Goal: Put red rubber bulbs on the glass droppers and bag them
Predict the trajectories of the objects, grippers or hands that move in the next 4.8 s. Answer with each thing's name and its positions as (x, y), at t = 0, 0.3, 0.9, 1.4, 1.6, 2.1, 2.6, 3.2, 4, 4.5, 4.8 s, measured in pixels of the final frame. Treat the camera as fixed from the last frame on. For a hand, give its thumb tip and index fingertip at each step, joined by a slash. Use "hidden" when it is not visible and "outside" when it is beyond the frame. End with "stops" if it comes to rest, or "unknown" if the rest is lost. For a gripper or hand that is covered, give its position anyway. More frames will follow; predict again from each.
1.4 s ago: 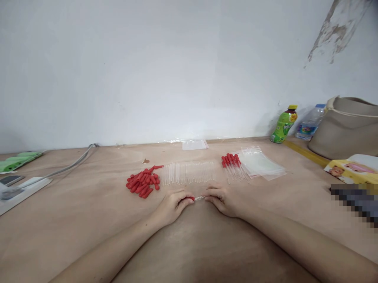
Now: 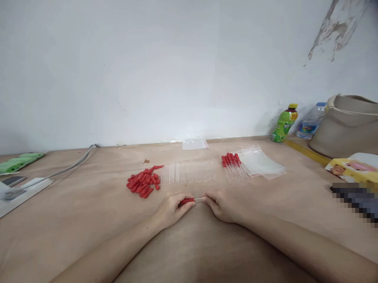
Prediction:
red rubber bulb: (188, 200) (188, 201) (214, 158) (220, 161) stops
clear glass dropper tube: (200, 200) (199, 201) (220, 166) hidden hidden hidden hidden (222, 171) stops
red rubber bulb: (159, 167) (159, 167) (159, 167) (159, 167) (159, 167) (159, 167) (160, 167) (161, 166) (189, 191) (190, 193) (191, 197)
clear glass dropper tube: hidden hidden hidden hidden hidden hidden (211, 165) (201, 188) (201, 190) (200, 192) (200, 195)
left hand: (193, 202)/(195, 203) (193, 203)/(195, 202) (188, 197)/(192, 188) (188, 197)/(192, 195) (187, 197)/(191, 194) (187, 197)/(191, 197) (166, 172)/(164, 173) (160, 167)/(160, 167) (189, 195)/(194, 192) (191, 196)/(194, 197) (192, 198)/(195, 200)
right hand: (205, 199)/(205, 206) (203, 198)/(207, 208) (220, 167)/(224, 177) (223, 166)/(226, 169) (221, 165)/(224, 170) (214, 168)/(216, 166) (214, 169)/(215, 171) (208, 192)/(202, 190) (208, 192)/(207, 194) (208, 194)/(206, 196) (207, 194)/(204, 198)

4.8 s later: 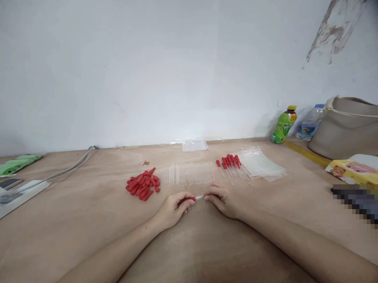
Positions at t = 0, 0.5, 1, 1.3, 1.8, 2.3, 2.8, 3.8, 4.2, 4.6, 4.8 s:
red rubber bulb: (191, 199) (189, 199) (191, 203) (188, 203) (187, 199) (188, 203) (189, 204) (221, 161) stops
clear glass dropper tube: (201, 197) (201, 198) (201, 200) (200, 200) (200, 198) (200, 201) (199, 202) (225, 168) hidden hidden hidden
left hand: (193, 201)/(195, 202) (194, 202)/(195, 199) (193, 205)/(196, 207) (194, 203)/(195, 207) (192, 202)/(194, 199) (194, 205)/(196, 207) (194, 204)/(197, 206) (189, 200)/(191, 188) (190, 200)/(193, 195) (190, 200)/(194, 198) (190, 200)/(193, 198)
right hand: (208, 196)/(205, 200) (209, 199)/(204, 199) (208, 199)/(204, 203) (209, 199)/(205, 201) (210, 197)/(206, 200) (206, 201)/(205, 206) (202, 200)/(206, 210) (225, 167)/(227, 174) (223, 168)/(227, 173) stops

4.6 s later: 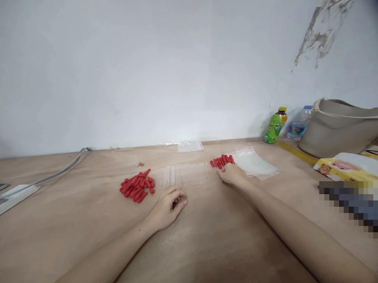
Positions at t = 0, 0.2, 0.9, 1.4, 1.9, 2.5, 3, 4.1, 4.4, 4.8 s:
red rubber bulb: hidden hidden hidden hidden hidden (179, 184) (187, 200) stops
clear glass dropper tube: hidden hidden hidden (205, 181) (205, 180) (207, 177) (202, 190) (197, 198) stops
left hand: (185, 201)/(189, 199) (185, 201)/(188, 199) (184, 201)/(187, 202) (172, 185)/(169, 188) (154, 178)/(151, 177) (174, 186)/(175, 180) (188, 200)/(192, 201) (189, 200)/(193, 201) (190, 202)/(193, 204) (190, 202)/(192, 200)
right hand: (217, 168)/(223, 175) (216, 168)/(222, 176) (209, 172)/(209, 172) (218, 184)/(209, 182) (216, 183)/(211, 182) (218, 184)/(209, 178) (210, 192)/(205, 191) (205, 198)/(197, 198) stops

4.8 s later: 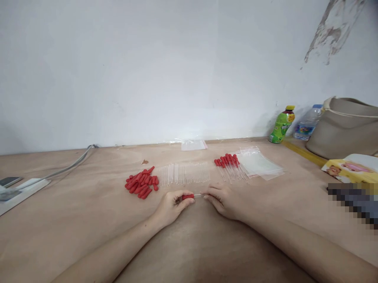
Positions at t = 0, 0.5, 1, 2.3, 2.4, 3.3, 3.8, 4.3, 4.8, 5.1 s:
red rubber bulb: (188, 197) (188, 200) (188, 201) (191, 202) (191, 202) (188, 202) (189, 199) (217, 157) stops
clear glass dropper tube: (200, 195) (200, 200) (199, 201) (201, 201) (201, 201) (200, 200) (200, 199) (223, 166) hidden hidden
left hand: (194, 199)/(195, 197) (193, 204)/(194, 203) (194, 205)/(195, 203) (194, 203)/(192, 205) (194, 203)/(192, 206) (196, 201)/(198, 207) (193, 202)/(195, 200) (189, 202)/(191, 199) stops
right hand: (208, 196)/(201, 195) (208, 199)/(206, 203) (203, 200)/(204, 206) (211, 202)/(205, 203) (212, 202)/(205, 203) (206, 200)/(208, 206) (207, 201)/(208, 204) (222, 166)/(226, 173) (220, 165)/(224, 171) (210, 167)/(213, 170)

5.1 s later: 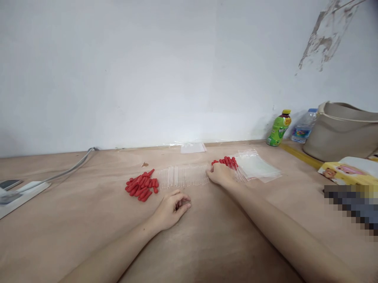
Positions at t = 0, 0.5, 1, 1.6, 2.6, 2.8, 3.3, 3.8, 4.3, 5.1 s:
red rubber bulb: (151, 172) (151, 172) (157, 164) (164, 156) (190, 204) (191, 205) (188, 196) (188, 201) (187, 201) (188, 206)
clear glass dropper tube: hidden hidden (210, 179) (206, 188) (200, 203) (201, 203) (200, 196) (200, 200) (199, 199) (198, 205)
left hand: (189, 204)/(191, 204) (189, 205)/(191, 204) (155, 168)/(153, 167) (165, 160)/(164, 163) (192, 204)/(196, 207) (193, 206)/(197, 209) (191, 199)/(194, 196) (192, 204)/(194, 202) (193, 203)/(194, 203) (194, 207)/(196, 209)
right hand: (210, 170)/(213, 172) (206, 171)/(208, 170) (215, 182)/(216, 186) (216, 191)/(209, 188) (208, 202)/(204, 206) (208, 202)/(205, 206) (210, 197)/(208, 199) (208, 199)/(208, 203) (207, 198)/(206, 203) (203, 203)/(205, 212)

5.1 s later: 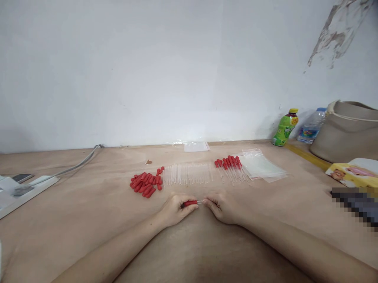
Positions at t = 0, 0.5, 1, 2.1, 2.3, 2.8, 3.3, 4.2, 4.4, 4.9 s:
red rubber bulb: (191, 203) (211, 167) (224, 162) hidden hidden hidden hidden hidden hidden hidden
clear glass dropper tube: (201, 202) (219, 175) hidden hidden hidden hidden hidden hidden hidden hidden
red rubber bulb: (162, 169) (162, 169) (162, 169) (162, 169) (162, 169) (161, 168) (185, 186) (193, 193) (192, 194) (193, 202)
clear glass dropper tube: hidden hidden hidden (213, 175) (205, 186) (206, 186) (206, 187) (203, 193) (202, 195) (203, 201)
left hand: (197, 204)/(199, 206) (193, 201)/(194, 188) (193, 201)/(194, 197) (165, 168)/(165, 169) (161, 164)/(160, 163) (163, 164)/(160, 168) (181, 182)/(185, 182) (196, 197)/(196, 192) (196, 198)/(196, 195) (197, 205)/(199, 204)
right hand: (206, 201)/(207, 209) (221, 176)/(223, 183) (224, 166)/(228, 174) (215, 177)/(213, 177) (220, 190)/(211, 187) (220, 193)/(210, 189) (216, 191)/(211, 189) (211, 198)/(208, 199) (211, 200)/(207, 202) (211, 201)/(207, 205)

